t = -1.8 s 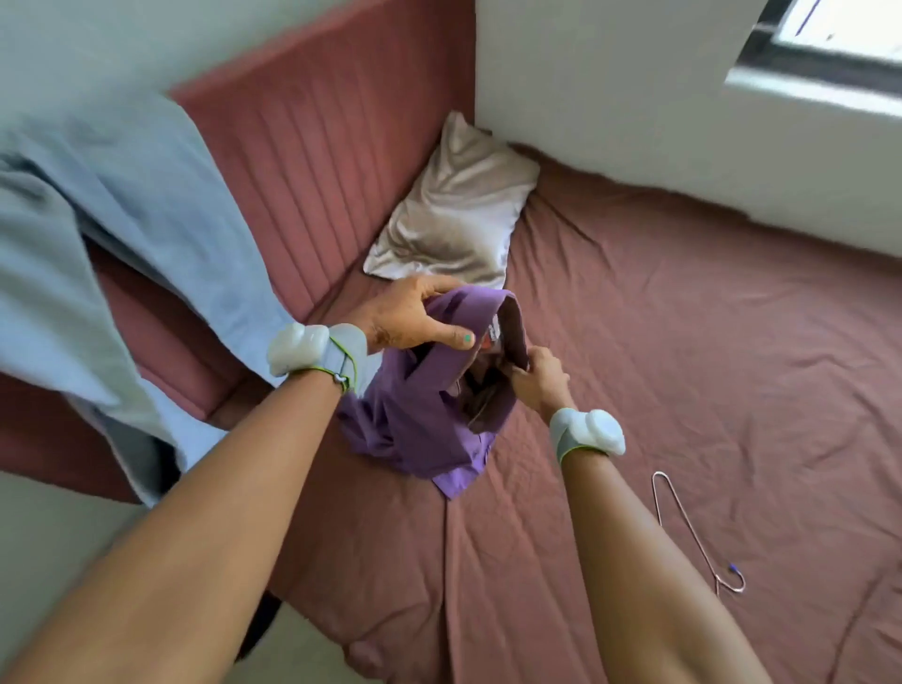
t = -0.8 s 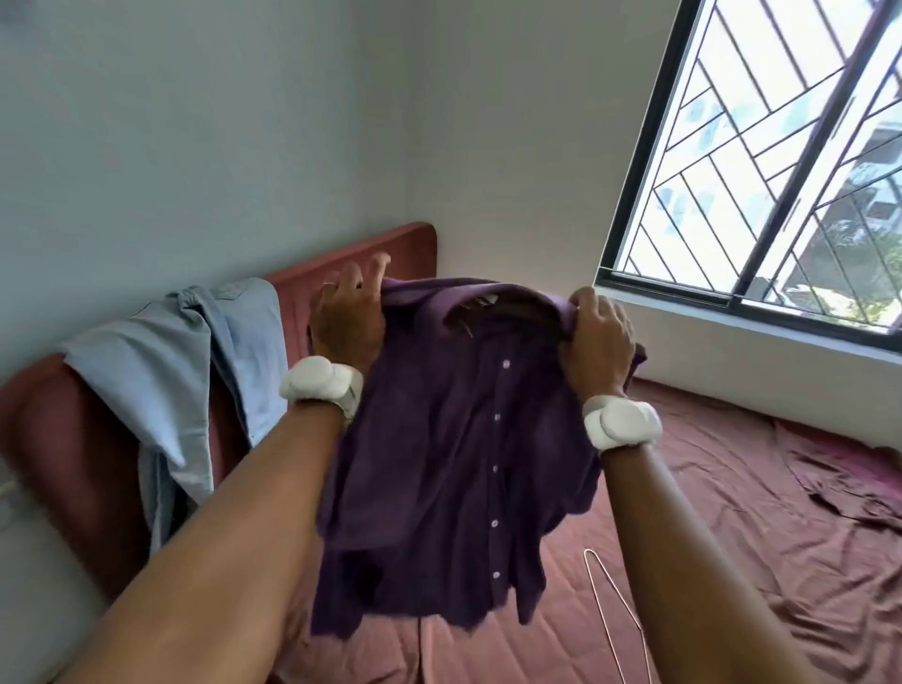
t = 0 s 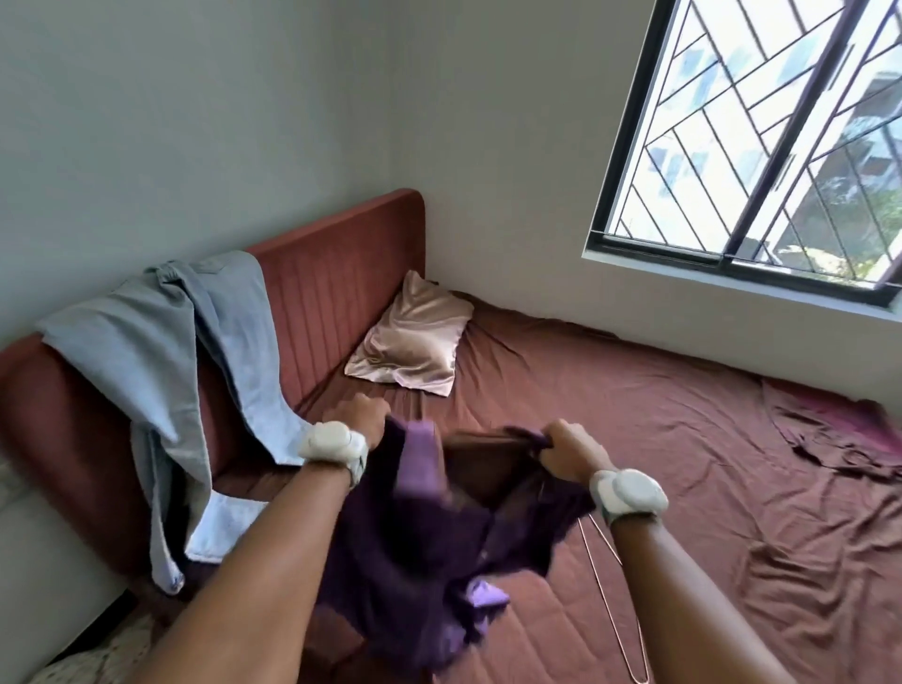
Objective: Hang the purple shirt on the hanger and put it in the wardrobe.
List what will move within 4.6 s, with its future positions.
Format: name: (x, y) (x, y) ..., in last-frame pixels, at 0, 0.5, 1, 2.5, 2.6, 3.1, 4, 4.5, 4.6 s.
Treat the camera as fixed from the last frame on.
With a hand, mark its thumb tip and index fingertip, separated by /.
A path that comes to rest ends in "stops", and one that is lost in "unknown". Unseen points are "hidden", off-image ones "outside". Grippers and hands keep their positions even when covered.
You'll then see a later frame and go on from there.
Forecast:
purple button-up shirt: (437, 536) (482, 492) (527, 517) (537, 530) (535, 520) (507, 508) (520, 508) (469, 470) (465, 467)
wire clothes hanger: (615, 592) (615, 592) (615, 592) (577, 388) (570, 387) (513, 424) (539, 365) (488, 320) (484, 317)
left hand: (372, 405)/(381, 404) (477, 374)/(454, 363) (492, 422)/(497, 416) (529, 446)/(525, 450) (529, 434)/(527, 437) (471, 394)/(488, 389) (510, 343)/(500, 330) (440, 284)/(452, 273) (452, 297)/(458, 278)
right hand: (536, 442)/(543, 435) (508, 314)/(508, 324) (577, 458)/(593, 479) (593, 416)/(597, 409) (585, 418)/(587, 410) (567, 446)/(563, 452) (521, 315)/(521, 320) (494, 272)/(491, 282) (489, 267)/(481, 276)

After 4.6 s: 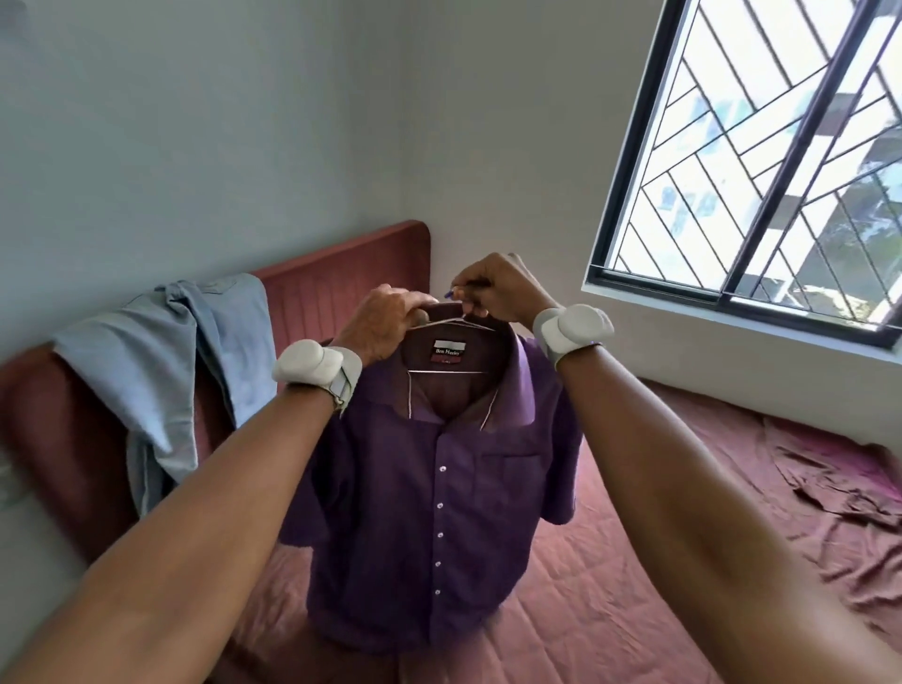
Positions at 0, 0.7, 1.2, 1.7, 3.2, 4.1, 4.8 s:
purple button-up shirt: (430, 487) (403, 409) (171, 306) outside hidden hidden hidden
wire clothes hanger: (454, 343) (396, 237) outside hidden hidden hidden hidden
left hand: (427, 323)/(435, 306) (381, 228)/(375, 216) outside unknown
right hand: (460, 296)/(453, 304) (388, 187)/(382, 190) outside unknown

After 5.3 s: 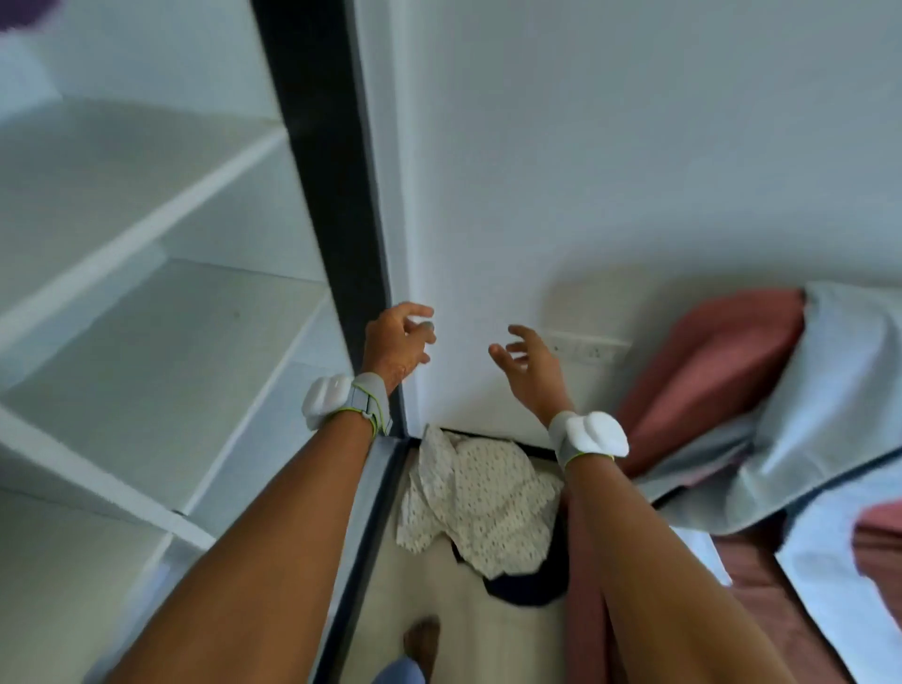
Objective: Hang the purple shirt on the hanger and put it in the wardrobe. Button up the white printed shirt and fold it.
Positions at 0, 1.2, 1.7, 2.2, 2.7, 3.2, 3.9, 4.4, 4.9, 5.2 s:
white printed shirt: (479, 501) (484, 487) (494, 481) (517, 454) (582, 626) outside hidden outside hidden hidden
navy blue shirt: (533, 575) (533, 530) hidden hidden hidden hidden hidden hidden hidden hidden
left hand: (424, 330)/(431, 319) (483, 476)/(456, 458) (487, 461)/(480, 476) (503, 443)/(505, 457) (573, 588)/(578, 598) outside outside outside unknown
right hand: (490, 349)/(506, 334) (508, 492)/(525, 512) (507, 473)/(514, 485) (539, 452)/(540, 457) (639, 653)/(640, 639) outside unknown

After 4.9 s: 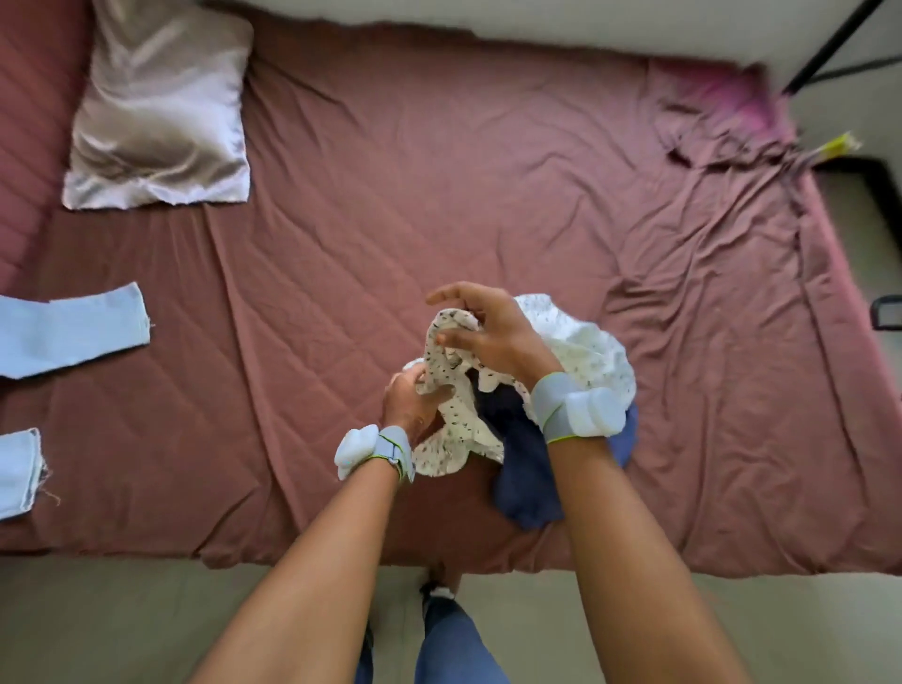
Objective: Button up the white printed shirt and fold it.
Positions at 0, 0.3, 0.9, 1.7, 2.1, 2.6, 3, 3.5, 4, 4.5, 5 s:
white printed shirt: (486, 374) (383, 338) (103, 265) (139, 325) (170, 328) (191, 346) (200, 340) (176, 312) (163, 298) (166, 297) (187, 290)
left hand: (452, 385)/(438, 371) (275, 261)/(289, 274) outside outside outside (0, 284)/(1, 263) outside (17, 253)/outside (26, 243)/(28, 226) (38, 250)/(26, 220) (11, 212)/(13, 203)
right hand: (435, 338)/(428, 303) (343, 200)/(326, 125) (256, 16)/(274, 16) (289, 118)/(312, 130) (271, 109)/(291, 123) (283, 232)/(281, 219) (321, 206)/(299, 202) (312, 150)/(299, 152) (268, 102)/(261, 83) (268, 138)/(279, 142) (295, 149)/(290, 139)

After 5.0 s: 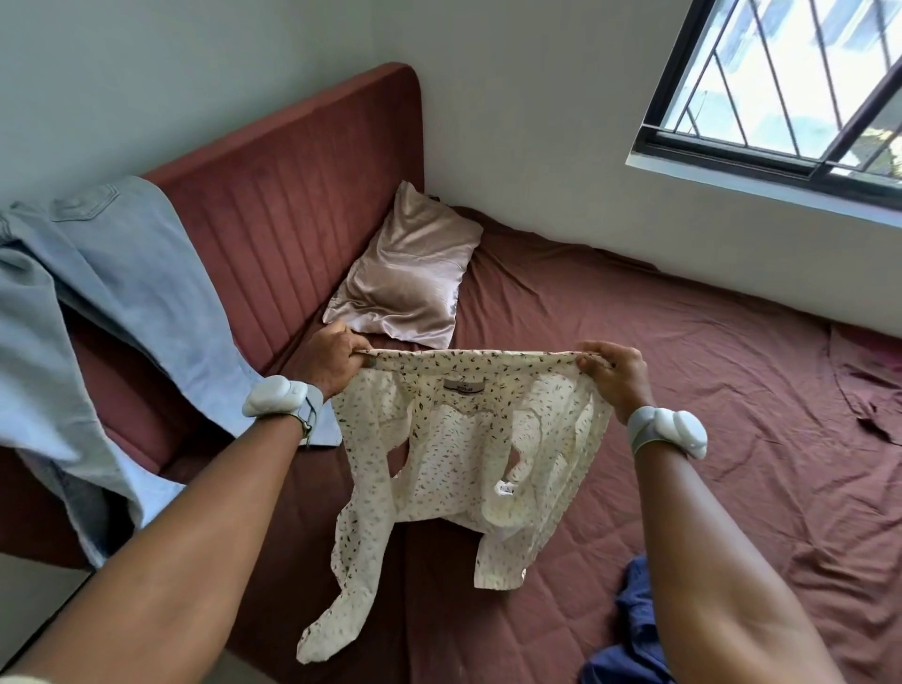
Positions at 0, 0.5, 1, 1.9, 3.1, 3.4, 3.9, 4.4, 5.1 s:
white printed shirt: (454, 448) (443, 412) (458, 401) (456, 481) (465, 485) (462, 488) stops
left hand: (367, 358)/(368, 351) (359, 333)/(359, 334) (363, 305)/(366, 311) (476, 472)/(459, 472) (476, 467)/(474, 468) (473, 470)/(471, 472) (470, 457)/(470, 463) (462, 462)/(457, 469) (468, 458)/(449, 432)
right hand: (576, 364)/(574, 356) (577, 362)/(572, 370) (584, 320)/(587, 326) (466, 469)/(471, 462) (475, 467)/(474, 459) (476, 466)/(472, 463) (468, 469)/(469, 463) (460, 481)/(468, 464) (469, 473)/(469, 474)

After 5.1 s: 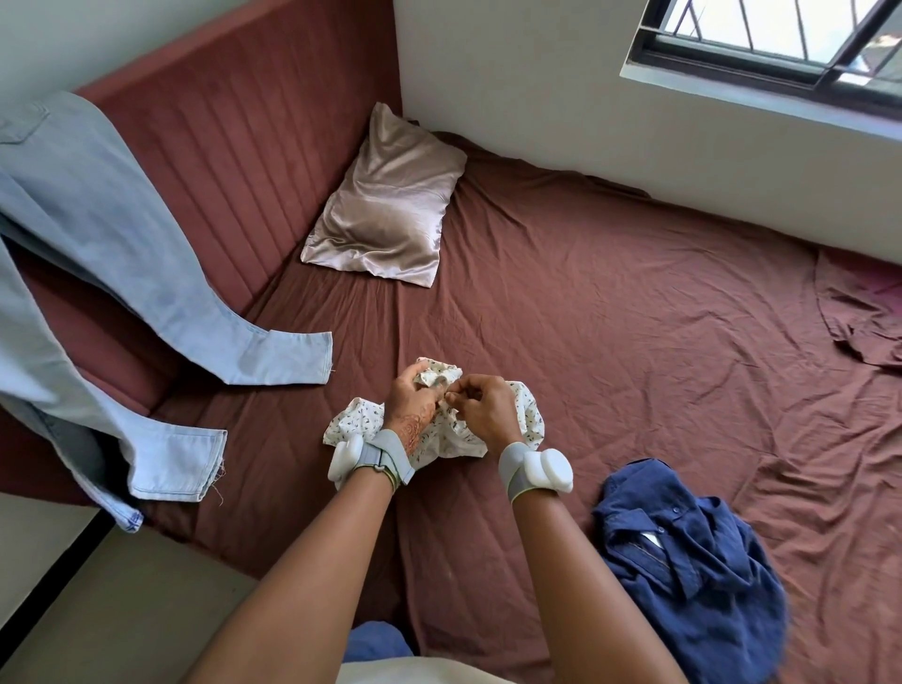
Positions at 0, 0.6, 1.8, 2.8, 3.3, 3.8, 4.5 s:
white printed shirt: (441, 419) (421, 322) (422, 381) (418, 420) stops
left hand: (448, 384)/(428, 361) (386, 334)/(352, 324) (406, 479)/(407, 468) (424, 489)/(422, 486) (429, 494)/(431, 493) (432, 491)/(436, 485) (436, 490)/(439, 483)
right hand: (449, 398)/(448, 398) (433, 203)/(431, 173) (503, 431)/(506, 433) (466, 496)/(486, 489) (484, 482)/(478, 487) (471, 480)/(481, 480) (483, 473)/(487, 480)

